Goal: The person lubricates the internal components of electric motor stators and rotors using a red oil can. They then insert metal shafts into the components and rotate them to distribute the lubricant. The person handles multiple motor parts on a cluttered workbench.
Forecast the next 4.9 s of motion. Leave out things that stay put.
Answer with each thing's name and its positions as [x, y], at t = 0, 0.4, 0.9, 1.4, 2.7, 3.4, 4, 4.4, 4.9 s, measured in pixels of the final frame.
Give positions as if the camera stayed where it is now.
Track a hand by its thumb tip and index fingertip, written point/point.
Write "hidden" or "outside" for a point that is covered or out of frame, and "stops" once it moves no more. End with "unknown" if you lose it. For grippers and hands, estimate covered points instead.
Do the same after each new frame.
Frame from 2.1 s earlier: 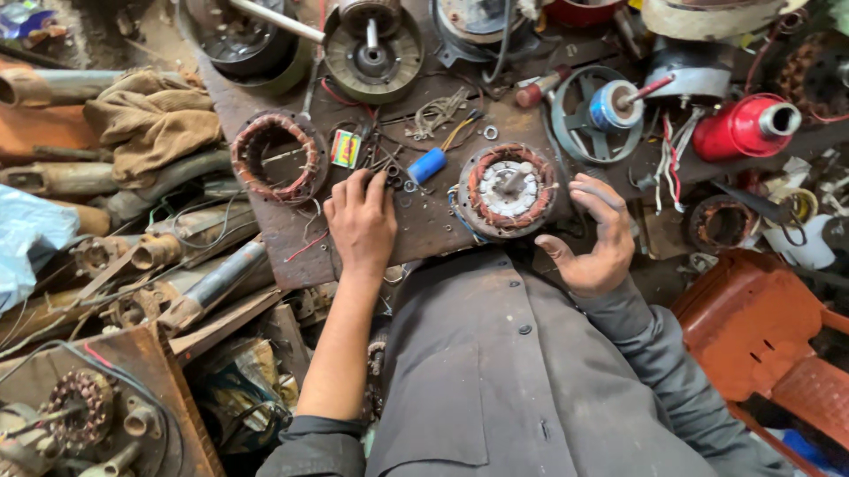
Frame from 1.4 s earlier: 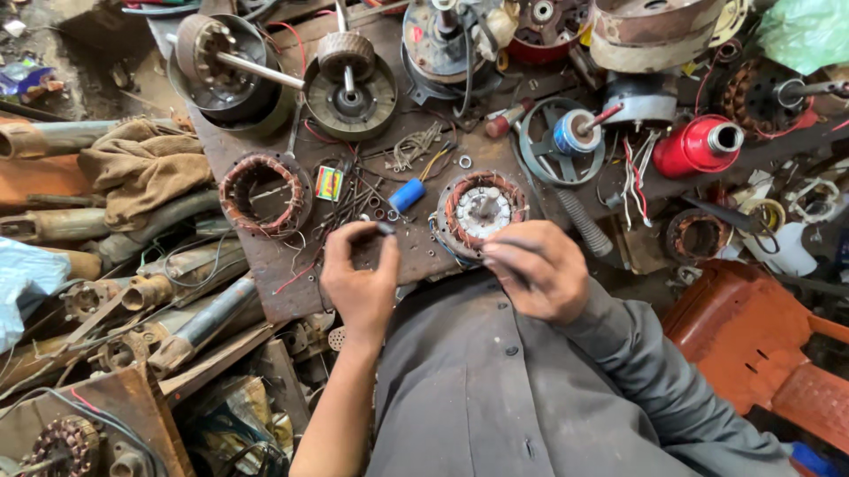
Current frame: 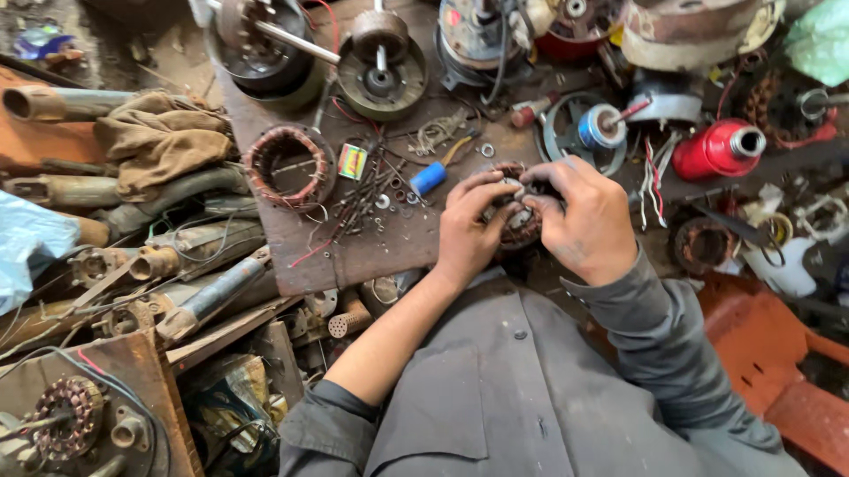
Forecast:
rusty rotor with long steel shaft: [247, 20] [247, 20] [247, 20] [247, 20] [247, 20] [245, 23] outside outside outside
left hand: [514, 208]/[512, 188] [499, 220]/[499, 176] [514, 239]/[492, 174] [528, 246]/[499, 175] [516, 245]/[482, 171] [250, 41]/[221, 12] outside outside [266, 10]/outside
right hand: [531, 198]/[531, 180] [523, 220]/[531, 186] [515, 216]/[526, 197] [516, 219]/[528, 206] [528, 205]/[528, 184] [488, 204]/[521, 178] [511, 208]/[536, 189] [527, 206]/[547, 188] [548, 198]/[566, 183]

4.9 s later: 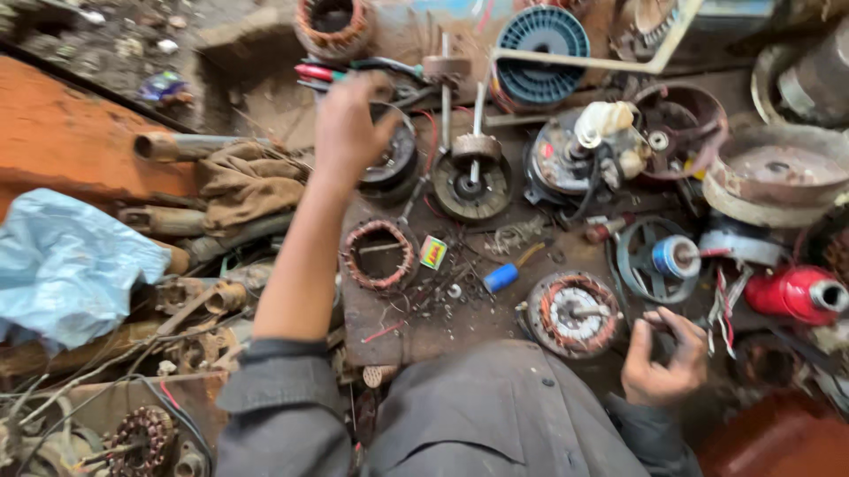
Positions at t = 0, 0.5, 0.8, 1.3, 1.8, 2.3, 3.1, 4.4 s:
copper-wound motor assembly with white rotor and shaft: [574, 314] [574, 314] [574, 314] [574, 314] hidden hidden hidden [563, 341]
dark gray round motor end cover: [382, 143] [380, 146] [367, 132] [592, 269] [635, 322] [625, 317] [627, 320] [587, 338]
left hand: [400, 123]/[386, 89] [396, 186]/[387, 172] [324, 165]/[345, 141] [520, 282]/[555, 261] [563, 313]/[588, 300] [572, 309]/[583, 292] [590, 320]/[569, 268] [587, 341]/[540, 296]
right hand: [646, 325]/[668, 316] [657, 333]/[673, 329] [690, 358]/[707, 358] [649, 362]/[748, 307] [609, 382]/[692, 302] [599, 375]/[679, 299] [602, 378]/[664, 300] [572, 377]/[623, 324]

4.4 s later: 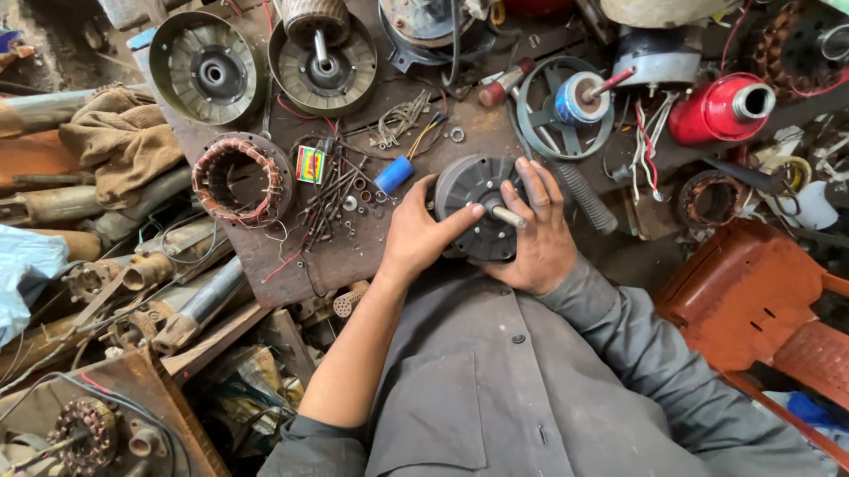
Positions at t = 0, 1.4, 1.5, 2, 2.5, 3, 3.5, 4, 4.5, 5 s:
copper-wound motor assembly with white rotor and shaft: [478, 219] [467, 185] [462, 175] [461, 170] stops
dark gray round motor end cover: [483, 208] [488, 198] [480, 189] stops
left hand: [479, 211]/[436, 175] [484, 231]/[433, 163] [481, 214]/[428, 150] [482, 213]/[434, 144] stops
right hand: [474, 252]/[504, 182] [534, 206]/[533, 183] [509, 228]/[514, 206] [505, 216]/[497, 221] [502, 228]/[511, 208] [528, 201]/[510, 220] [508, 217]/[502, 209] [510, 213]/[504, 232] [502, 228]/[508, 202] [510, 221]/[510, 230]

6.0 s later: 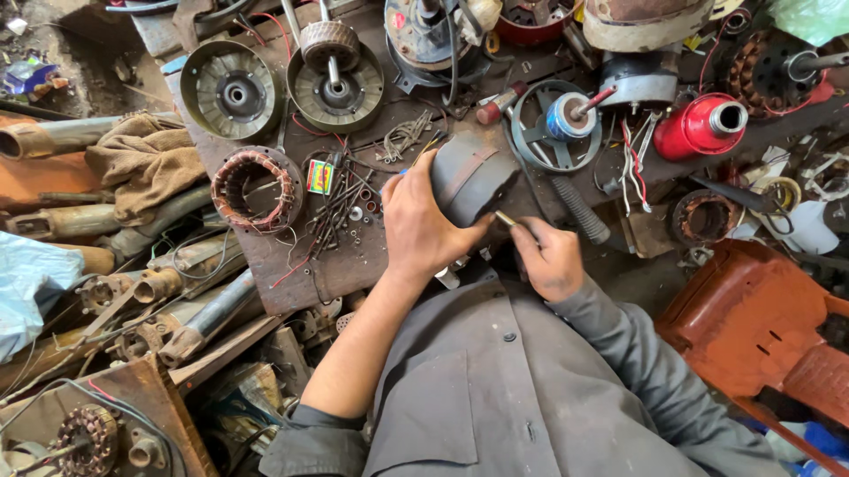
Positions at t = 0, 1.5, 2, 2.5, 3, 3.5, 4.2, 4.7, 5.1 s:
copper-wound motor assembly with white rotor and shaft: [464, 178] [487, 216] [493, 221] [502, 222] [481, 236] [472, 205] [485, 202] stops
dark gray round motor end cover: [482, 188] [493, 211] [499, 214] [509, 217] [497, 229] [591, 194] [556, 129] [553, 100] [547, 102]
left hand: [491, 216]/[434, 146] [518, 220]/[473, 155] [520, 215]/[489, 153] [512, 222]/[488, 167] [486, 235]/[487, 205] [481, 215]/[492, 200] [488, 210]/[478, 184] [378, 248]/[366, 238] [366, 247]/[353, 232]
right hand: [518, 233]/[514, 233] [479, 259]/[527, 183] [485, 283]/[533, 182] [484, 269]/[517, 192] [480, 284]/[502, 212] [702, 221]/[634, 159] [594, 135]/[586, 107] [572, 103]/[603, 70] [578, 125]/[599, 93]

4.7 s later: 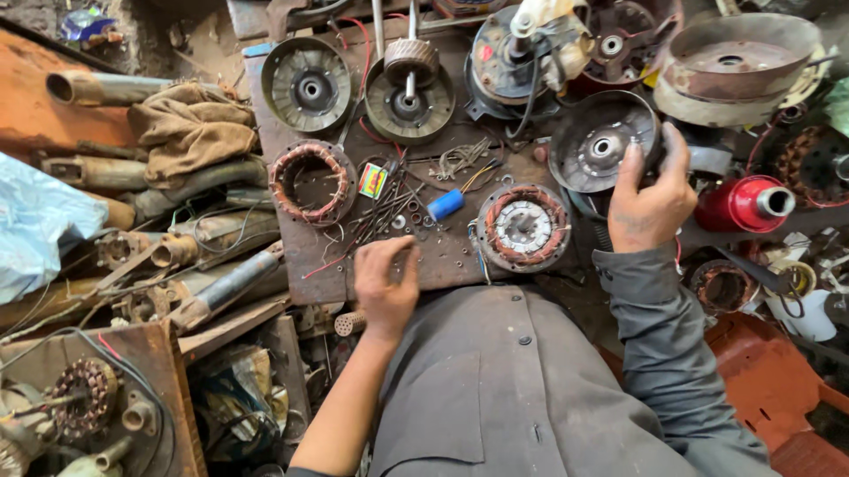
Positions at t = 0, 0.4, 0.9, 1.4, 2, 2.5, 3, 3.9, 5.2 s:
small thin metal washer: hidden hidden hidden hidden hidden hidden hidden [418, 252] [522, 206]
left hand: [417, 250]/[408, 237] [399, 246]/[390, 229] [388, 239]/[385, 222] [382, 237]/[374, 221] [380, 237]/[376, 228] [384, 237]/[383, 226] [381, 230]/[380, 225] [407, 252]/[415, 236] [508, 236]/[512, 205]
right hand: [632, 150]/[666, 126] [639, 172]/[666, 146] [420, 265]/[413, 238] [417, 246]/[411, 225] [402, 245]/[411, 239] [401, 276]/[407, 266] [409, 282]/[415, 270] [429, 262]/[432, 250] [525, 224]/[527, 194]

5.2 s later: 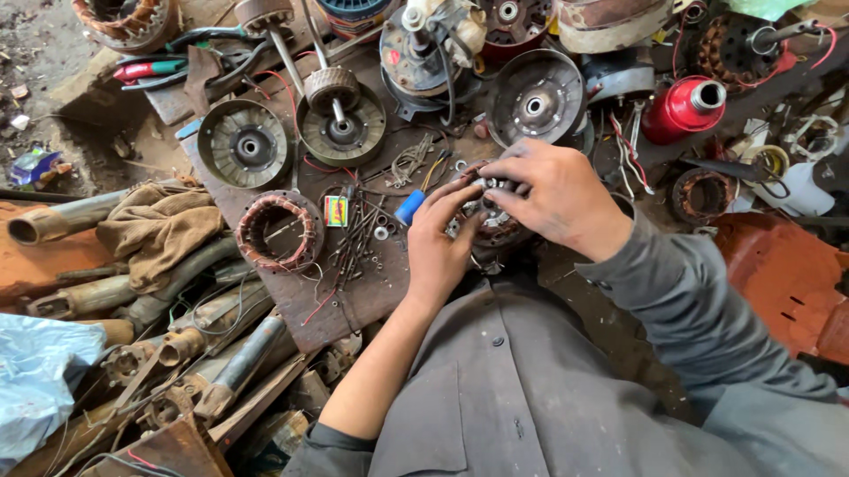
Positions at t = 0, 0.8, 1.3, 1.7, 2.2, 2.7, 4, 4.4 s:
left hand: [482, 215]/[475, 186] [478, 222]/[474, 190] [404, 263]/[390, 248] [410, 256]/[387, 239] [381, 267]/[365, 251] [330, 294]/[320, 281] [351, 287]/[345, 273] [402, 270]/[397, 256]
right hand: [490, 198]/[483, 170] [490, 202]/[488, 176] [487, 212]/[487, 182] [504, 214]/[511, 188] [427, 273]/[418, 256] [379, 279]/[370, 260] [413, 241]/[417, 235] [471, 193]/[468, 179]

